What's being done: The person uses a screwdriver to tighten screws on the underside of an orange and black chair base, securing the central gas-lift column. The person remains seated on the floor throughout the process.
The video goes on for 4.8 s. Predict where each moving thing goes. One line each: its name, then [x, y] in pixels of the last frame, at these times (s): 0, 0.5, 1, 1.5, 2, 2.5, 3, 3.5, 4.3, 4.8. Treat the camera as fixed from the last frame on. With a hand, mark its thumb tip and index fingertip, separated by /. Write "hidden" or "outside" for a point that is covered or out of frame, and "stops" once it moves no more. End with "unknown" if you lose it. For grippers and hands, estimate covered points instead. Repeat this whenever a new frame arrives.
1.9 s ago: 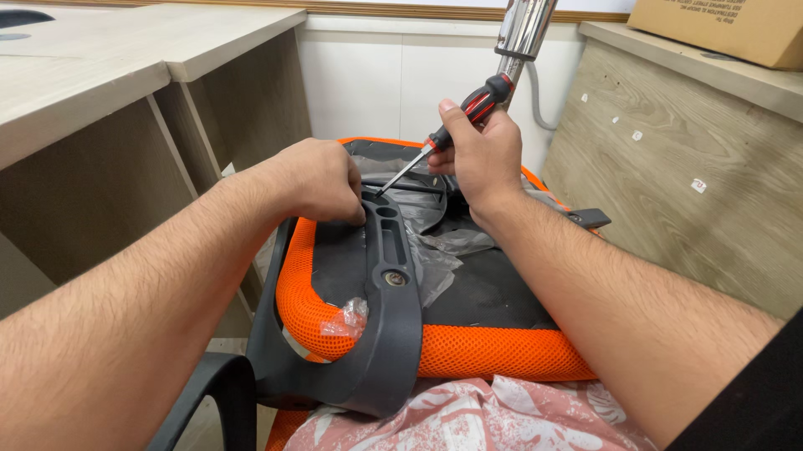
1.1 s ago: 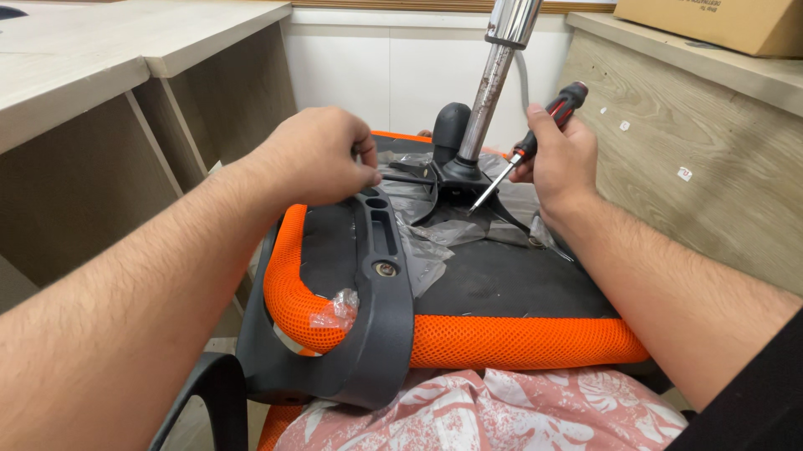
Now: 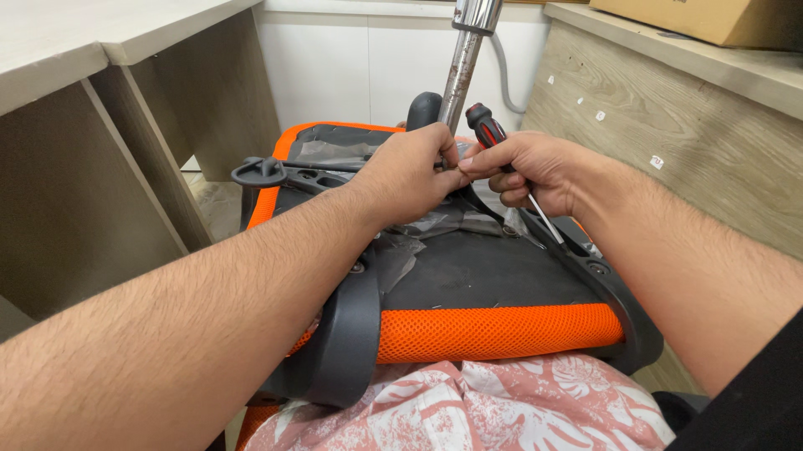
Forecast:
red and black screwdriver: [514, 175] [512, 186] [505, 191] [500, 193] [501, 190] [500, 189] [503, 191] [505, 191] [508, 189] [540, 181]
metal screw with washer: [443, 164] [450, 165] [445, 165] [441, 164] [443, 162] [444, 158] [447, 165] [446, 166] [447, 171] [487, 190]
left hand: [458, 176]/[446, 164] [434, 130]/[446, 129] [439, 145]/[438, 144] [439, 151]/[438, 151] [446, 158]/[455, 143] [446, 156]/[453, 138] [446, 156]/[455, 138] [445, 146]/[449, 156] [450, 156]/[448, 157] [476, 227]/[475, 199]
right hand: [464, 162]/[472, 158] [460, 160]/[472, 157] [456, 159]/[451, 153] [457, 158]/[453, 147] [452, 161]/[465, 155] [453, 145]/[452, 159] [446, 148]/[452, 158] [459, 156]/[459, 159] [461, 160]/[462, 167] [497, 167]/[496, 174]

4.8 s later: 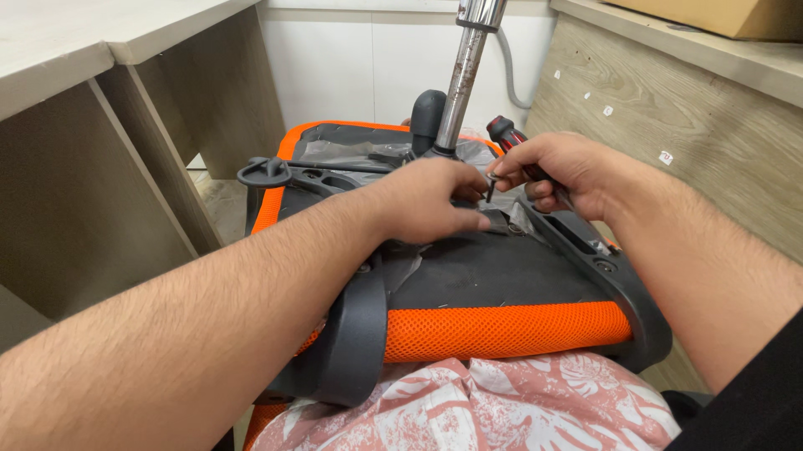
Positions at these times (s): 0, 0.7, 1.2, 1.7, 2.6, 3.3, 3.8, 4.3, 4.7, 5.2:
red and black screwdriver: [545, 179] [545, 200] [526, 199] [496, 197] [550, 137] [559, 141] [555, 142] [557, 144] stops
metal screw with washer: [491, 188] [499, 199] [479, 200] [445, 202] hidden hidden hidden hidden hidden hidden
left hand: [479, 225]/[478, 197] [455, 222]/[459, 202] [447, 208]/[453, 191] [420, 189]/[431, 183] [467, 239]/[491, 232] [476, 242]/[487, 232] [475, 242]/[485, 231] [475, 240]/[484, 228] [468, 194]/[467, 185] [462, 195]/[443, 140]
right hand: [501, 165]/[500, 172] [506, 184]/[500, 191] [486, 198]/[483, 197] [457, 204]/[459, 198] [629, 45]/[552, 96] [631, 62]/[564, 110] [591, 75]/[563, 90] [596, 67]/[569, 90] [627, 37]/[579, 98] [625, 53]/[592, 88]

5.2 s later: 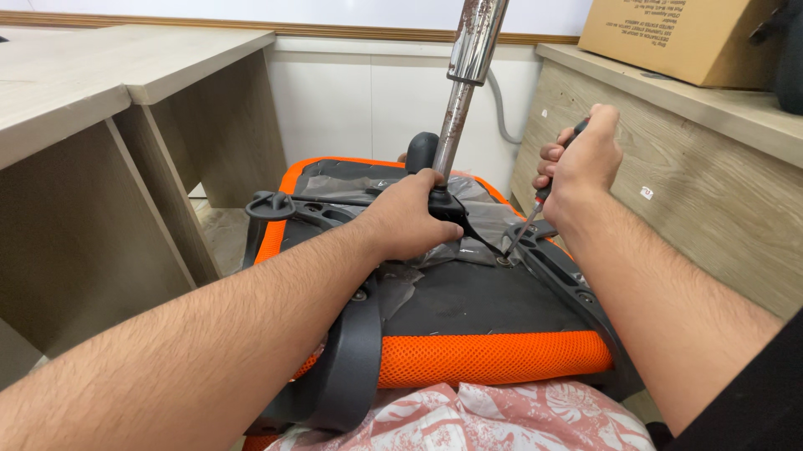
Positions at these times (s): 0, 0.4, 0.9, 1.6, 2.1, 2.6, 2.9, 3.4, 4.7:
red and black screwdriver: [547, 185] [552, 186] [552, 187] [580, 170] [623, 294] [644, 299] [662, 290] [673, 293] [542, 181]
left hand: [456, 233]/[437, 181] [458, 237]/[440, 184] [459, 235]/[442, 186] [457, 238]/[438, 189] [423, 227]/[402, 206] [416, 230]/[395, 208] [397, 230]/[382, 207] [404, 232]/[392, 208] [422, 230]/[421, 204]
right hand: [598, 109]/[571, 138] [594, 107]/[576, 144] [605, 105]/[574, 139] [541, 108]/[557, 128] [551, 243]/[566, 277] [556, 245]/[553, 269] [567, 234]/[559, 258] [579, 240]/[571, 266] [597, 86]/[553, 134]

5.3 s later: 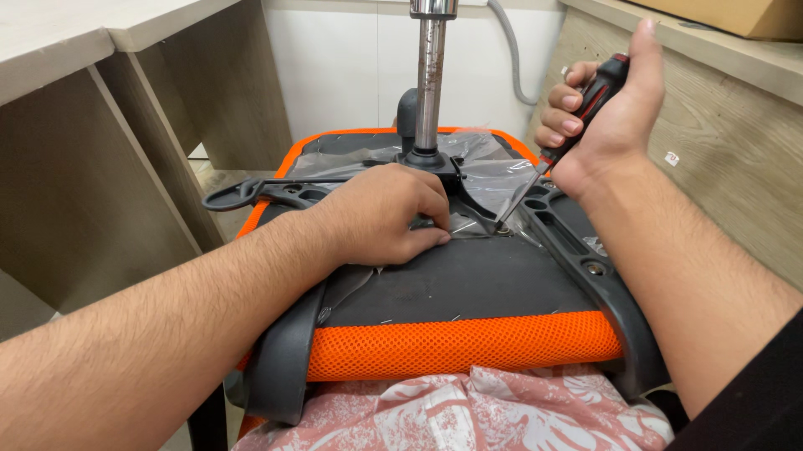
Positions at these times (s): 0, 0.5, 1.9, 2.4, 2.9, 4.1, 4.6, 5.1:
red and black screwdriver: [561, 143] [564, 135] [536, 134] [539, 137] [545, 140] [546, 136] [544, 141] [539, 137]
left hand: [438, 240]/[437, 233] [441, 238]/[432, 229] [438, 231]/[430, 225] [439, 233]/[430, 225] [434, 217]/[429, 203] [426, 218]/[419, 154] [426, 220]/[418, 159] [427, 220]/[419, 163]
right hand: [661, 21]/[585, 88] [666, 16]/[590, 82] [592, 10]/[547, 62] [588, 11]/[555, 73] [635, 18]/[562, 80] [645, 27]/[560, 78] [628, 29]/[562, 74] [620, 34]/[544, 85]

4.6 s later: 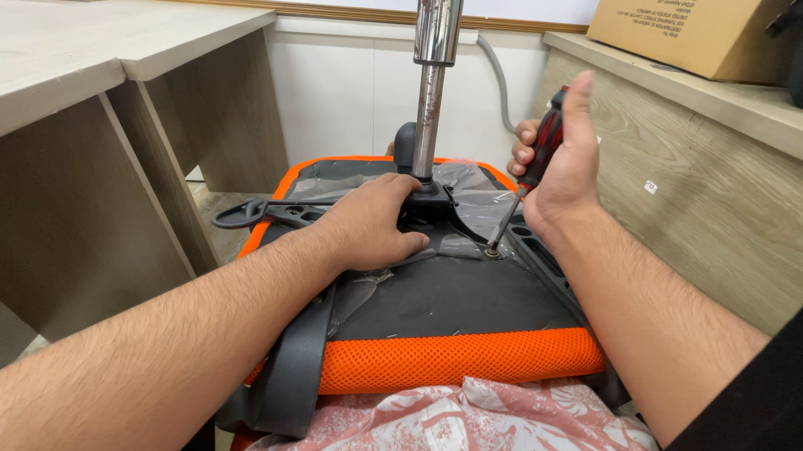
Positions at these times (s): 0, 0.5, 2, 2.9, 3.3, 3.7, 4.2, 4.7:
right hand: [602, 77]/[546, 113] [595, 81]/[530, 122] [590, 91]/[525, 127] [594, 89]/[526, 134] [599, 92]/[533, 124] [609, 93]/[535, 133] [585, 94]/[531, 129] [578, 100]/[532, 125]

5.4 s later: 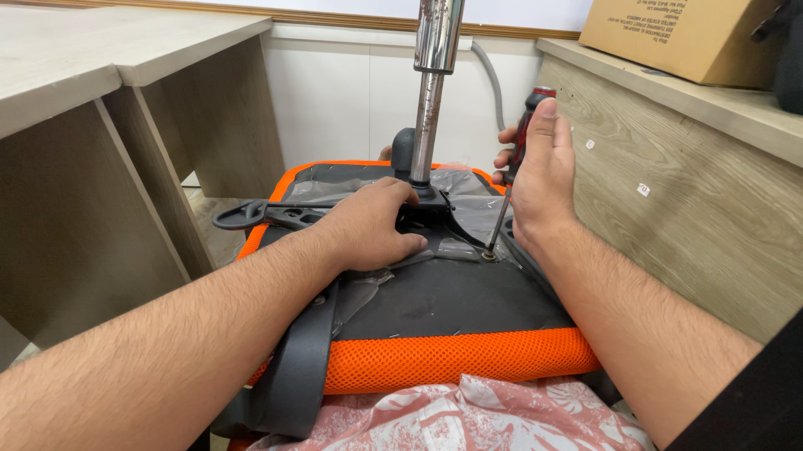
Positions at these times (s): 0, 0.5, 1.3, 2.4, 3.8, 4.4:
right hand: [556, 102]/[522, 123] [554, 104]/[519, 125] [500, 118]/[515, 118] [532, 107]/[523, 118] stops

